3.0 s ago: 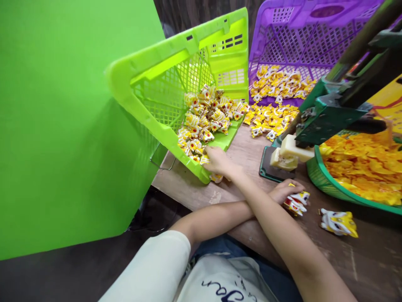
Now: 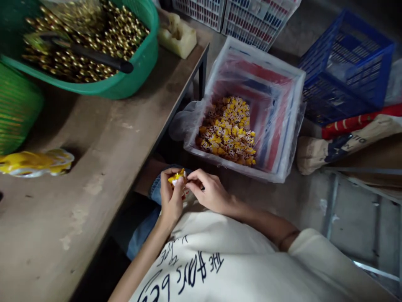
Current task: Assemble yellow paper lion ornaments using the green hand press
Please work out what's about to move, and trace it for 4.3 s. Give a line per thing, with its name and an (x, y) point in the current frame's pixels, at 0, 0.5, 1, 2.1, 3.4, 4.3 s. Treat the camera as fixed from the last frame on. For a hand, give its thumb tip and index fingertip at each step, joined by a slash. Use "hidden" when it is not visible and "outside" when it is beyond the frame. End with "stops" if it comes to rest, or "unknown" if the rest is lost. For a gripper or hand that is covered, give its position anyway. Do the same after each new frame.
yellow and white lion ornament: (178, 178) (182, 188) (185, 188) (178, 189) (176, 179) (169, 183)
left hand: (182, 177)/(179, 174) (179, 177)/(178, 174) (184, 180)/(180, 172) (172, 176)/(174, 176) (170, 167)/(171, 170) (161, 172)/(166, 170)
right hand: (186, 184)/(186, 186) (185, 184)/(185, 187) (185, 183)/(187, 187) (188, 186)/(190, 184) (184, 187)/(185, 182) (199, 145)/(201, 141)

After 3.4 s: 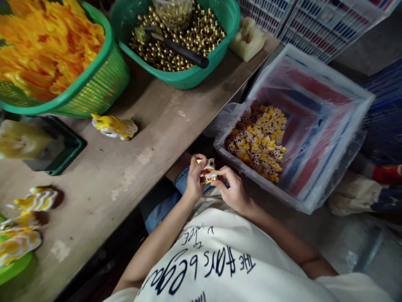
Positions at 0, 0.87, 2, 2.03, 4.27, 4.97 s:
yellow and white lion ornament: (207, 171) (198, 175) (201, 175) (201, 175) (185, 181) (103, 180)
yellow and white lion ornament: (114, 127) (114, 127) (114, 127) (114, 127) (114, 127) (101, 140)
left hand: (206, 159)/(204, 162) (195, 160)/(197, 160) (199, 160)/(201, 160) (199, 160)/(201, 160) (151, 191)/(169, 164) (38, 196)/(55, 186)
right hand: (213, 181)/(214, 177) (228, 144)/(230, 141) (237, 149)/(240, 144) (239, 148)/(241, 144) (227, 146)/(221, 143) (88, 143)/(91, 134)

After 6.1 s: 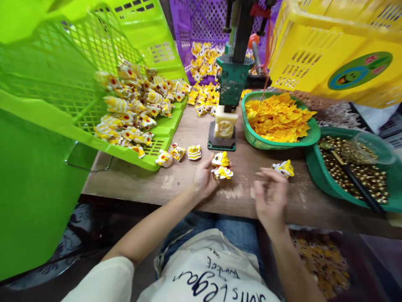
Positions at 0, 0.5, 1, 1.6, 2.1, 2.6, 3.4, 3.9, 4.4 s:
yellow and white lion ornament: (221, 166) (225, 140) (223, 133) stops
hand press lever: (255, 54) hidden hidden hidden hidden (262, 97) (268, 112) (262, 82) (257, 53)
left hand: (215, 155)/(227, 154) (210, 148)/(213, 148) (209, 128)/(212, 122) (212, 129)/(218, 122) (212, 128)/(217, 119) (212, 127)/(218, 119) (212, 127)/(218, 119) (217, 128)/(215, 126) (228, 137)/(223, 135)
right hand: (251, 183)/(257, 171) (231, 149)/(225, 140) (227, 134)/(221, 129) (247, 127)/(243, 117) unknown

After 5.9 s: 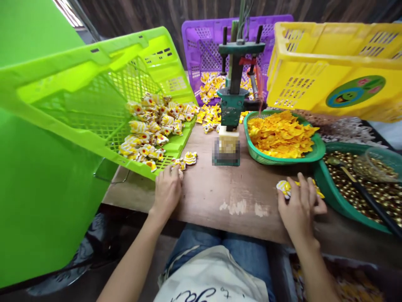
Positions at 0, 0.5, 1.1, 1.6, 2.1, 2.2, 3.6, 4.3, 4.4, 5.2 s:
yellow and white striped lion body: (176, 172) (235, 178) (249, 181) (250, 189) (248, 188) (249, 188) (247, 182) (235, 185) (232, 186) (229, 188)
yellow lion face piece: hidden hidden hidden hidden hidden hidden (229, 170) (221, 173) (221, 174) (227, 175)
left hand: (182, 177)/(181, 166) (233, 170)/(231, 178) (246, 164)/(248, 161) (268, 138)/(271, 138) (277, 151)/(277, 149) (263, 149)/(265, 147) (231, 176)/(230, 169) (218, 163)/(229, 164) (220, 165)/(231, 167) (228, 167)/(236, 169)
right hand: (282, 189)/(286, 179) (233, 184)/(235, 174) (257, 182)/(250, 178) (253, 189)/(248, 181) (251, 190)/(248, 181) (250, 190)/(249, 180) (257, 183)/(245, 167) (230, 191)/(232, 173) (229, 192)/(229, 174) (225, 192)/(225, 176)

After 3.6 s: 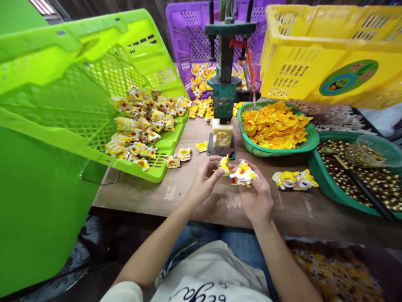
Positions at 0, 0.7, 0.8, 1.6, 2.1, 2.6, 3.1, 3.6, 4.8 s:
yellow and white striped lion body: (242, 174) (230, 178) (227, 180) (223, 181) (222, 167) (220, 166) (220, 167) (226, 175) (228, 182)
yellow lion face piece: (224, 164) (216, 167) (216, 168) (222, 169) (223, 157) (225, 157) (223, 159) (230, 167) hidden
plain yellow lion head shell: hidden hidden hidden hidden hidden (267, 127) (243, 185) (241, 165) (235, 175)
left hand: (226, 170)/(225, 163) (212, 157)/(224, 158) (214, 159)/(226, 161) (223, 161)/(231, 162) (216, 146)/(230, 147) (217, 148)/(233, 150) (216, 149)/(231, 154) (226, 157)/(237, 160) (234, 165)/(238, 165)
right hand: (253, 175)/(241, 160) (226, 185)/(227, 167) (225, 187)/(224, 168) (221, 186)/(220, 170) (257, 131)/(253, 129) (269, 126)/(265, 125) (246, 182)/(241, 176) (246, 168)/(243, 165) (238, 178)/(234, 170)

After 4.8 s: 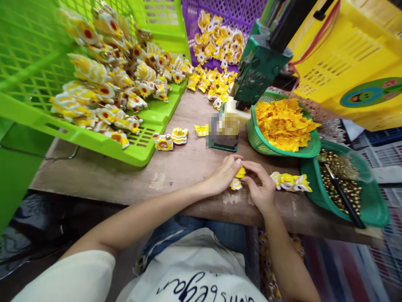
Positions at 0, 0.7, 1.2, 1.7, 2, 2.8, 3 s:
left hand: (242, 161)/(244, 161) (239, 157)/(245, 162) (238, 159)/(246, 160) (242, 171)/(249, 161) (242, 170)/(249, 162) (250, 187)/(249, 168) (248, 185)/(247, 167)
right hand: (243, 176)/(241, 166) (243, 177)/(242, 169) (245, 179)/(244, 171) (245, 184)/(249, 177) (246, 183)/(248, 176) (249, 181)/(241, 176) (247, 180)/(240, 174)

